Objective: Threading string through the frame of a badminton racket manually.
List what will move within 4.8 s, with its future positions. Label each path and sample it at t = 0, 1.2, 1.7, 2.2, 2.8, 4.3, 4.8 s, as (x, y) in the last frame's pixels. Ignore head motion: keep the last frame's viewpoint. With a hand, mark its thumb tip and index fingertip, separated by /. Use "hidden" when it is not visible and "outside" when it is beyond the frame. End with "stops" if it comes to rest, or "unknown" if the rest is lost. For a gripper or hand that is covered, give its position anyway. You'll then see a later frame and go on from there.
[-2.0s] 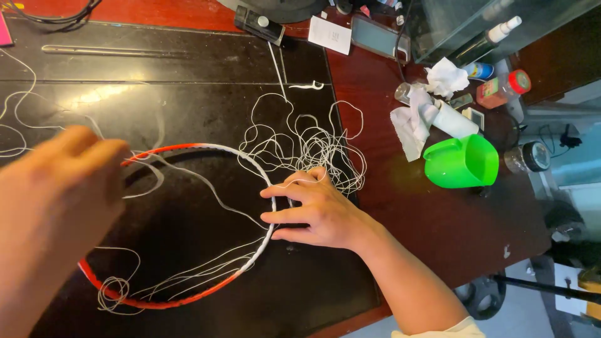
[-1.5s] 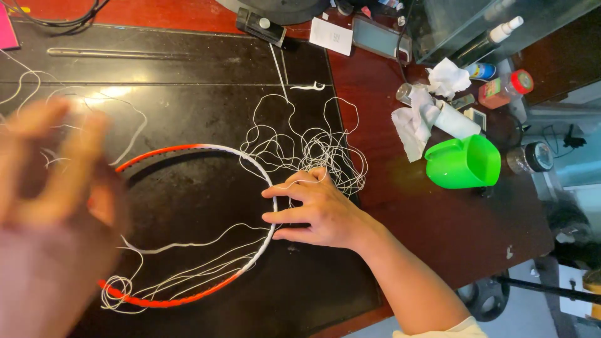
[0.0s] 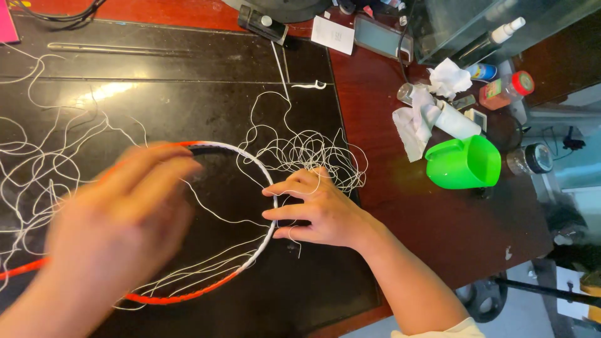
long white racket string: (199, 202) (192, 177) (257, 218) (181, 183) (267, 216) (280, 195) (290, 196)
left hand: (161, 191)/(171, 157) (85, 167)/(94, 126) (254, 227)/(247, 222) (56, 133)/(57, 132) (252, 250)/(262, 224) (195, 187)/(198, 191) (207, 191)/(204, 192)
right hand: (280, 239)/(269, 220) (280, 240)/(269, 219) (281, 240)/(271, 217) (282, 243)/(269, 217) (285, 232)/(269, 193) (345, 175)/(342, 171) (423, 114)/(422, 106)

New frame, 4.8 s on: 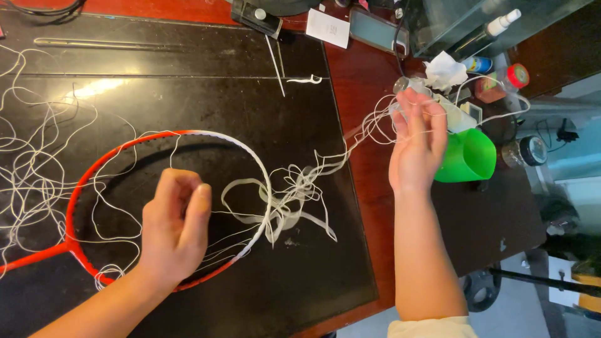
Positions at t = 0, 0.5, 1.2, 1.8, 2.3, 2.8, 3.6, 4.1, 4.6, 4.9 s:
long white racket string: (286, 192) (281, 202) (299, 168) (274, 186) (302, 172) (288, 177) (280, 184) (290, 180) (270, 177) (288, 163)
left hand: (202, 188)/(199, 189) (240, 216)/(240, 206) (250, 220)/(242, 214) (168, 173)/(175, 172) (253, 218)/(246, 214) (233, 196)/(226, 193) (205, 176)/(208, 183) (201, 177)/(202, 181) (203, 182)/(198, 182) (219, 186)/(212, 184)
right hand: (421, 109)/(419, 102) (304, 210)/(294, 181) (395, 113)/(394, 97) (286, 197)/(279, 175) (360, 124)/(355, 124) (383, 124)/(385, 108) (329, 157)/(327, 159) (420, 105)/(410, 106) (280, 218)/(276, 200) (325, 155)/(326, 155)

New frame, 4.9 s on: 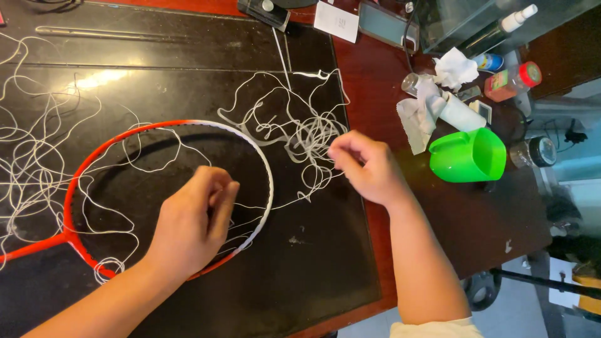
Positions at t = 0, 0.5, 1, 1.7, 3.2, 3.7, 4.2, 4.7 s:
long white racket string: (296, 160) (306, 159) (281, 167) (283, 179) (218, 194) (197, 181) (259, 209) (217, 151)
left hand: (226, 182)/(218, 179) (257, 210)/(248, 208) (148, 155)/(155, 156) (231, 189)/(228, 186) (195, 188)/(187, 179) (125, 151)/(123, 120) (253, 212)/(248, 206) (90, 121)/(79, 132)
right hand: (334, 152)/(335, 152) (354, 133)/(357, 126) (296, 209)/(292, 182) (305, 201)/(300, 166) (276, 227)/(268, 197) (276, 226)/(270, 205) stops

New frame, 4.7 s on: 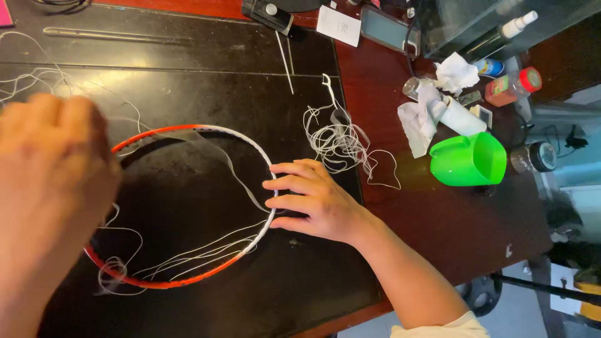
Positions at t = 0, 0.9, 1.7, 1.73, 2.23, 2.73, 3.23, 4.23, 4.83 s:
long white racket string: (216, 152) (249, 206) (242, 177) (242, 182) (209, 175) (201, 205) (257, 207) (278, 207) (299, 194)
left hand: (90, 124)/(81, 135) (232, 216)/(233, 207) (239, 222)/(251, 192) (244, 229)/(256, 199) (169, 173)/(173, 164) (116, 148)/(119, 115) (243, 226)/(256, 207) (247, 225)/(238, 215) (215, 192)/(212, 199)
right hand: (274, 227)/(271, 206) (273, 229)/(267, 212) (274, 228)/(269, 210) (274, 228)/(270, 210) (272, 229)/(270, 204) (274, 228)/(269, 203) (274, 228)/(270, 203) (301, 205)/(301, 196) (373, 131)/(372, 129)

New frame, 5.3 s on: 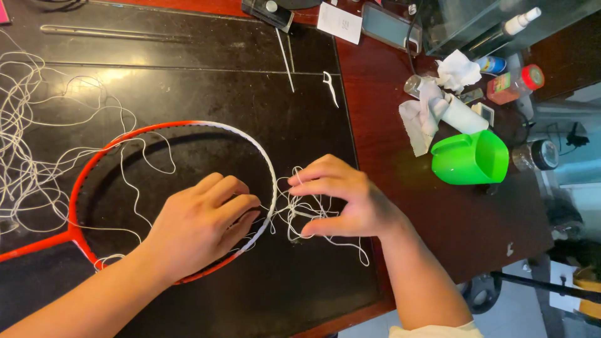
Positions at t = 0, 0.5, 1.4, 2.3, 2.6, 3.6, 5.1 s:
red and white badminton racket: (170, 203) (168, 202) (165, 192) (184, 202) (190, 203) (184, 214) (184, 219)
long white racket string: (291, 208) (304, 189) (280, 158) (225, 175) (191, 189) (244, 189) (204, 158)
left hand: (255, 216)/(254, 205) (246, 214)/(238, 208) (228, 218)/(248, 195) (193, 201)/(189, 193) (139, 187)/(139, 167) (254, 215)/(245, 214) (144, 146)/(145, 140)
right hand: (303, 231)/(295, 192) (344, 164)/(344, 160) (392, 139)/(403, 132) (277, 213)/(274, 195) (279, 220)/(276, 194) (271, 234)/(270, 172) (271, 239)/(272, 172)

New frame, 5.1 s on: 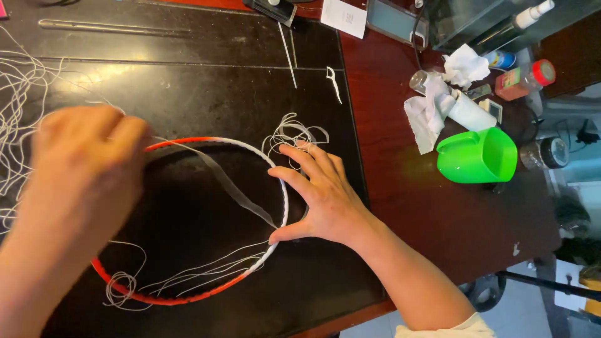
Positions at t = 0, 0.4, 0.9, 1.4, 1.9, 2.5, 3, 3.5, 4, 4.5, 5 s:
red and white badminton racket: (183, 221) (183, 221) (184, 220) (182, 221) (182, 221) (181, 220) (171, 203) (175, 207) (160, 164) (174, 197) (184, 204)
long white racket string: (202, 158) (173, 125) (239, 187) (171, 156) (177, 170) (185, 151) (168, 141) (228, 184) (242, 163) (279, 202) (327, 191)
left hand: (139, 146)/(140, 141) (63, 133)/(70, 111) (251, 233)/(262, 217) (65, 124)/(66, 121) (250, 235)/(266, 210) (173, 161)/(170, 157) (151, 135)/(139, 136) (178, 162)/(167, 159) (178, 169)/(169, 166) (199, 236)/(190, 230) (291, 206)/(305, 186)
right hand: (273, 239)/(273, 171) (271, 239)/(273, 172) (272, 238)/(271, 172) (271, 240)/(272, 175) (271, 239)/(272, 174) (272, 236)/(271, 176) (271, 237)/(269, 181) (343, 187)/(344, 182) (416, 111)/(409, 110) (392, 121)/(390, 125) (381, 137)/(377, 143)

